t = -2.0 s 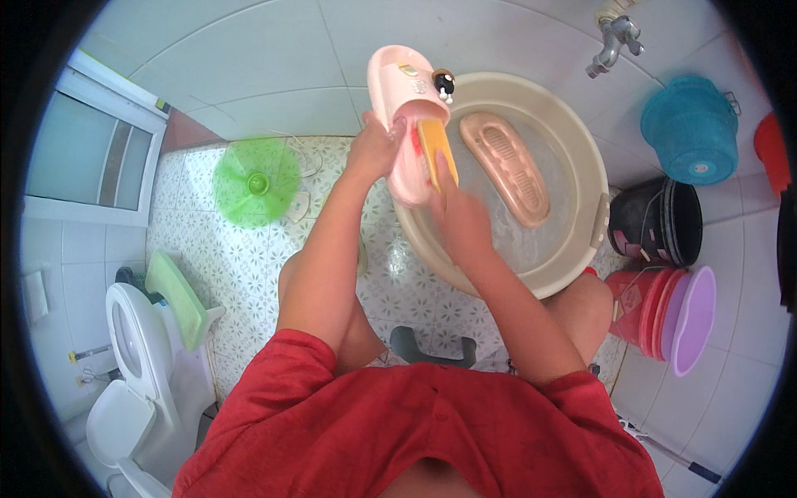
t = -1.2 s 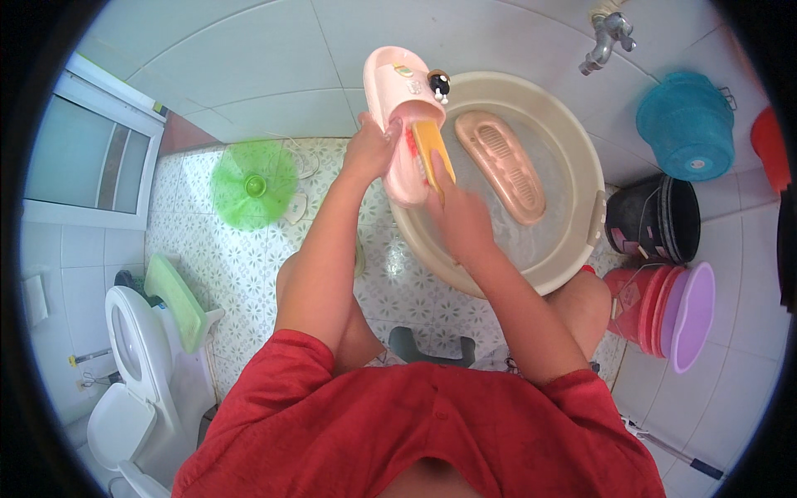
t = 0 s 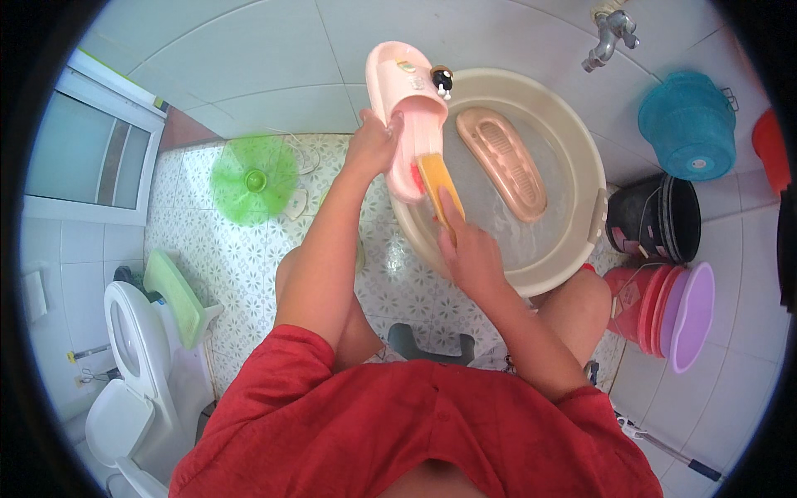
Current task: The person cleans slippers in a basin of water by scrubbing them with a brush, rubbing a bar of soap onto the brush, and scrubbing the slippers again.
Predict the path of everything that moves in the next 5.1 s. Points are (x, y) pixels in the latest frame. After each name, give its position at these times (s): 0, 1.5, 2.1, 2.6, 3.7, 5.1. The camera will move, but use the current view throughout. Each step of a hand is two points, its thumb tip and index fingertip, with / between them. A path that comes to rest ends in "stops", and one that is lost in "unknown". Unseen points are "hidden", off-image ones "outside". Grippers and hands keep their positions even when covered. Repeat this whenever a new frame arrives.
yellow scrub brush with red and white bristles: (437, 186) (427, 184) (426, 182) (432, 166) stops
right hand: (441, 233)/(446, 187) (446, 215)/(435, 179) (445, 211)/(428, 174) (446, 199)/(436, 160) (444, 193)/(436, 154) (439, 202)/(432, 160)

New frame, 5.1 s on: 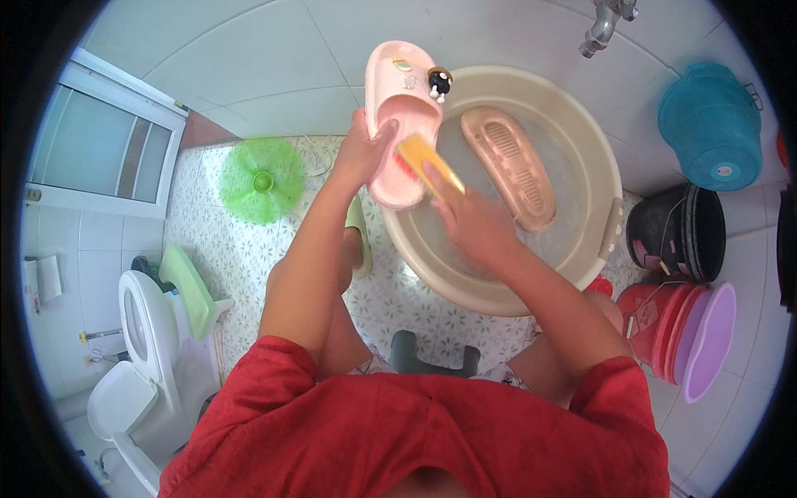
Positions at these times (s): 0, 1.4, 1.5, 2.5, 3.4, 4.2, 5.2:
pink slipper with charms: (402, 123) (402, 123) (400, 123) (405, 121) (404, 123) (405, 121) (428, 135)
yellow scrub brush with red and white bristles: (428, 167) (431, 163) (425, 173) (436, 144) (421, 178) (440, 143) (487, 135)
left hand: (394, 120)/(377, 113) (393, 119)/(376, 114) (392, 119)/(374, 114) (396, 117)/(379, 114) (395, 118)/(377, 115) (396, 115)/(379, 112) (433, 177)/(399, 118)
right hand: (434, 209)/(428, 165) (436, 202)/(430, 158) (432, 210)/(425, 166) (440, 179)/(439, 136) (430, 216)/(426, 172) (440, 181)/(442, 135) (453, 149)/(498, 110)

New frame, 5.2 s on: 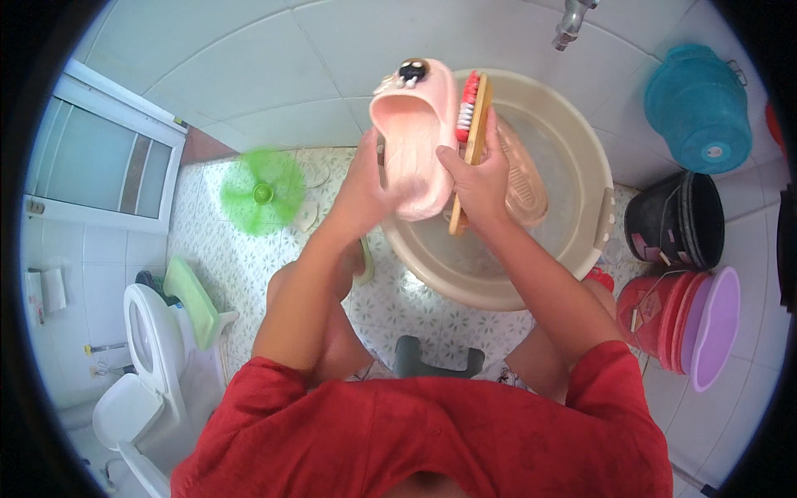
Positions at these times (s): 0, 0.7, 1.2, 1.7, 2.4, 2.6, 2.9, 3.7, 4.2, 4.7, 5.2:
pink slipper with charms: (416, 137) (415, 117) (412, 101) (427, 109) (421, 114) (425, 121) (417, 121) (420, 105) (421, 107) (423, 106) (428, 103)
yellow scrub brush with red and white bristles: (473, 133) (461, 113) (444, 111) (460, 112) (457, 115) (461, 114) (460, 111) (403, 134) (396, 143) (399, 140) (404, 132)
left hand: (422, 177)/(388, 122) (403, 169)/(402, 129) (393, 149)/(386, 116) (410, 159)/(399, 131) (398, 149)/(379, 135) (399, 149)/(379, 137) (388, 149)/(364, 141) (394, 151)/(372, 132) (395, 156)/(375, 143) (401, 151)/(380, 143) (402, 146)/(382, 133)
right hand: (440, 148)/(484, 108) (446, 124)/(475, 87) (442, 136)/(454, 89) (454, 131)/(467, 85) (452, 131)/(465, 88) (455, 129)/(468, 87) (456, 129)/(469, 85) (408, 175)/(403, 129) (401, 190)/(391, 145) (404, 182)/(396, 139) (406, 171)/(402, 122)

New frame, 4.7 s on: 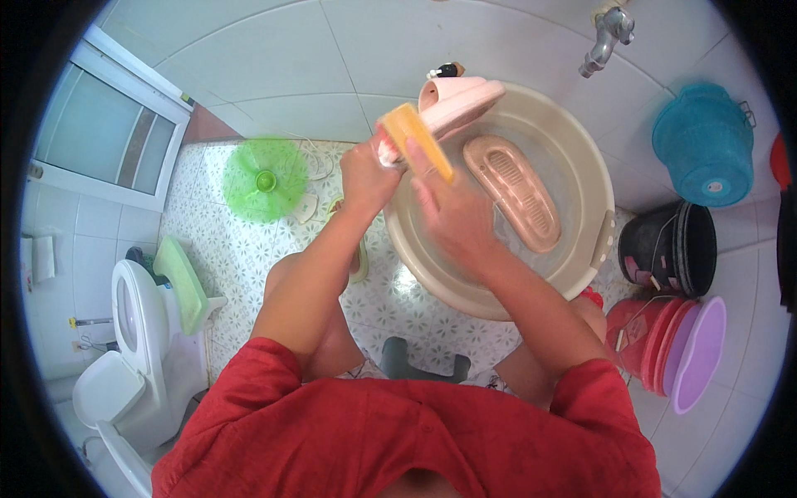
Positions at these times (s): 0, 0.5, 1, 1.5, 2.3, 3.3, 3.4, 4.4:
yellow scrub brush with red and white bristles: (417, 143) (425, 137) (424, 149) (428, 147) (464, 130) (437, 146) (411, 166) (433, 142)
left hand: (416, 154)/(396, 143) (418, 149)/(399, 134) (410, 146)/(406, 132) (402, 141)/(402, 124) (425, 143)/(411, 123) (419, 143)/(408, 127) (416, 148)/(405, 132) (419, 146)/(405, 137)
right hand: (417, 185)/(414, 142) (422, 175)/(425, 127) (427, 194)/(421, 147) (427, 198)/(421, 153) (456, 166)/(458, 123) (439, 187)/(440, 139) (418, 207)/(409, 163) (435, 185)/(436, 134)

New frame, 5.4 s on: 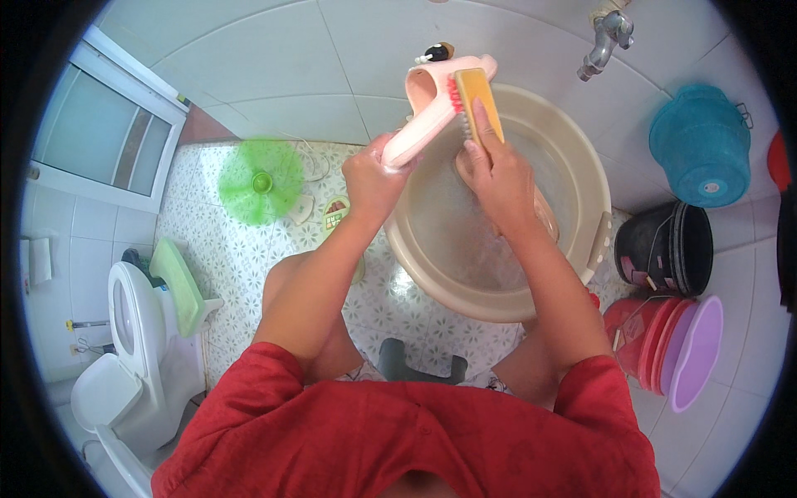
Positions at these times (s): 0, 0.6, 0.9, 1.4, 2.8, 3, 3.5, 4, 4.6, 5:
pink slipper with charms: (437, 105) (447, 133) (413, 123) (422, 118) stops
yellow scrub brush with red and white bristles: (478, 113) (494, 131) (468, 131) (413, 149) (479, 116) (413, 163) (422, 154) (428, 149) (413, 152) (473, 119)
left hand: (417, 152)/(402, 139) (406, 161)/(406, 145) (365, 155)/(359, 137) (389, 169)/(378, 142) (405, 163)/(397, 129) (401, 162)/(394, 133) (400, 164)/(400, 133) (399, 162)/(394, 130) (390, 157)/(385, 126) (395, 158)/(395, 126)
right hand: (469, 143)/(479, 97) (484, 146)/(492, 108) (460, 156)/(470, 111) (415, 196)/(411, 149) (468, 147)/(480, 100) (415, 209)/(411, 161) (429, 191)/(430, 144) (427, 194)/(425, 149) (424, 187)/(421, 142) (465, 149)/(478, 106)

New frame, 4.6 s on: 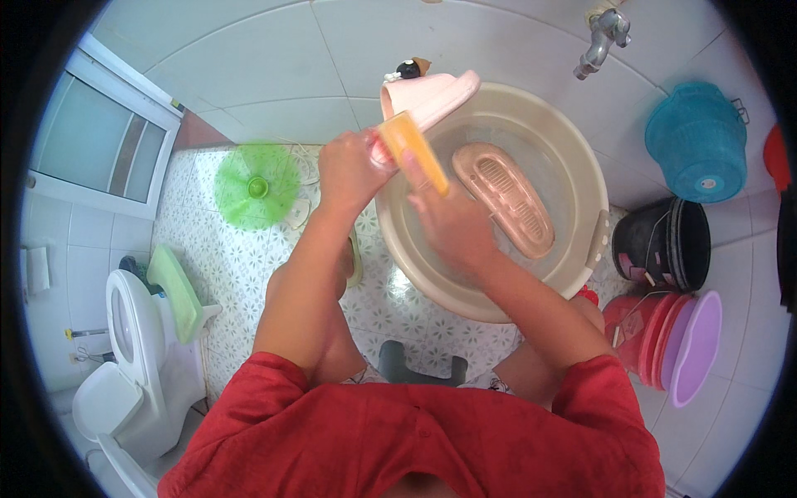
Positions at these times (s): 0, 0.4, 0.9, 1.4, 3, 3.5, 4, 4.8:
pink slipper with charms: (418, 111) (420, 115) (427, 123) (433, 124) (442, 192) (437, 190) (438, 194) (448, 194)
yellow scrub brush with red and white bristles: (413, 153) (473, 119) (483, 124) (495, 126) (498, 142) (496, 150) (446, 141) (491, 136)
left hand: (389, 158)/(385, 126) (395, 159)/(394, 127) (403, 165)/(406, 134) (405, 168)/(411, 135) (426, 160)/(400, 140) (435, 177)/(427, 141) (433, 185)/(430, 156) (446, 196)/(437, 167)
right hand: (425, 188)/(422, 142) (465, 149)/(478, 106) (471, 149)/(486, 104) (481, 145)/(497, 106) (481, 147)/(498, 115) (478, 147)/(500, 120) (445, 175)/(449, 130) (478, 155)/(486, 120)

